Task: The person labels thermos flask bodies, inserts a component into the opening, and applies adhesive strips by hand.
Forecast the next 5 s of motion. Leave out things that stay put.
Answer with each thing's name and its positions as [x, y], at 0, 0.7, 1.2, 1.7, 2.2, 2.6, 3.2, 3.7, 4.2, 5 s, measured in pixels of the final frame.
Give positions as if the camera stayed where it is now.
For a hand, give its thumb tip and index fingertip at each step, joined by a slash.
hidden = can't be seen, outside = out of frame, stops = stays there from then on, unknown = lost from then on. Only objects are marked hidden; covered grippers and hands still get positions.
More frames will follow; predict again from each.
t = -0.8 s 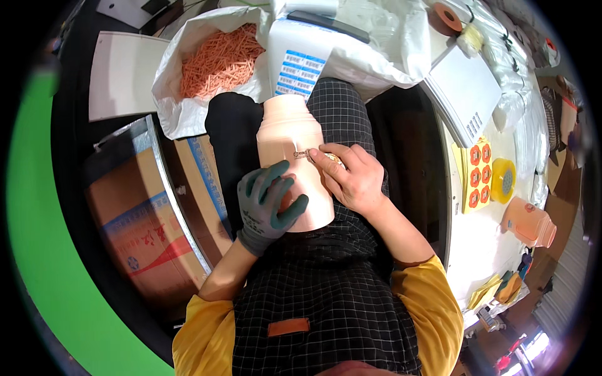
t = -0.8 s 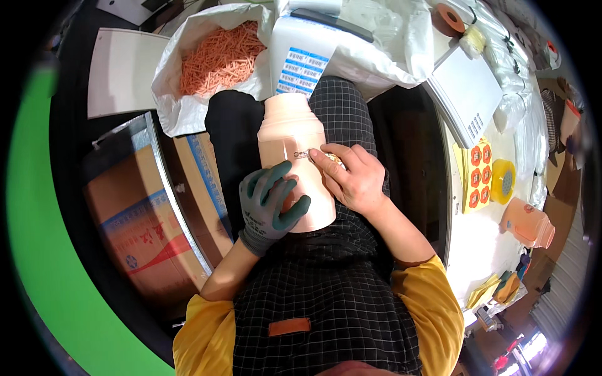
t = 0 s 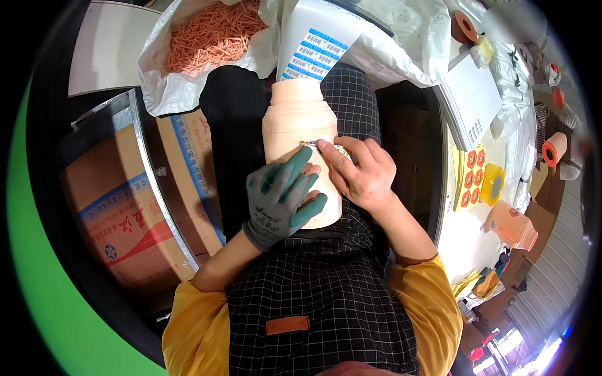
pink thermos flask body: [301, 150] [289, 151] [273, 147] [315, 125] [315, 125] [315, 125] [315, 125] [315, 125] [305, 151] [302, 146]
small tape-wrapped blade tool: [340, 150] [317, 180] [424, 187] [463, 199] [464, 203] [469, 213] [465, 208] [464, 204] [344, 130] [325, 123]
orange flower-shaped sticker: [466, 198] [466, 198] [466, 198] [466, 198] [466, 198] [466, 198] [465, 202] [457, 208] [317, 153] [301, 147]
left hand: [310, 189]/[310, 181] [279, 112]/[266, 85] [272, 83]/[266, 62] [454, 194]/[463, 183] [446, 193]/[459, 179] [454, 196]/[462, 179] [443, 193]/[462, 179] [411, 221]/[423, 209] [308, 206]/[282, 163] [292, 194]/[298, 161]
right hand: [335, 158]/[321, 139] [315, 184]/[318, 158] [435, 185]/[432, 177] [464, 198]/[463, 202] [461, 198]/[465, 205] [467, 204]/[467, 211] [461, 199]/[465, 207] [455, 198]/[463, 201] [326, 137]/[347, 132] [305, 129]/[333, 114]

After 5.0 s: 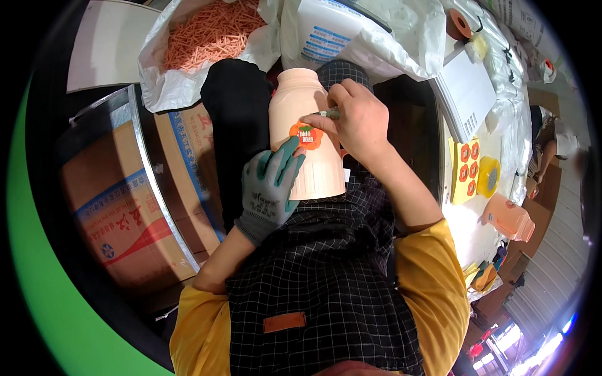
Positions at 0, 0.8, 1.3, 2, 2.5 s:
pink thermos flask body: [306, 136] [306, 143] [305, 142] [378, 160] [488, 236]
small tape-wrapped blade tool: [328, 114] [360, 192] [347, 195] [430, 172] [471, 243]
orange flower-shaped sticker: [306, 135] [278, 129] [279, 134] [382, 183] hidden
left hand: [295, 184]/[301, 150] [277, 173]/[265, 143] [275, 176]/[266, 146] [324, 196]/[327, 171] [343, 194]/[369, 173]
right hand: [308, 119]/[336, 105] [330, 195]/[333, 159] [334, 190]/[330, 151] [419, 175]/[415, 151] [475, 233]/[477, 240]

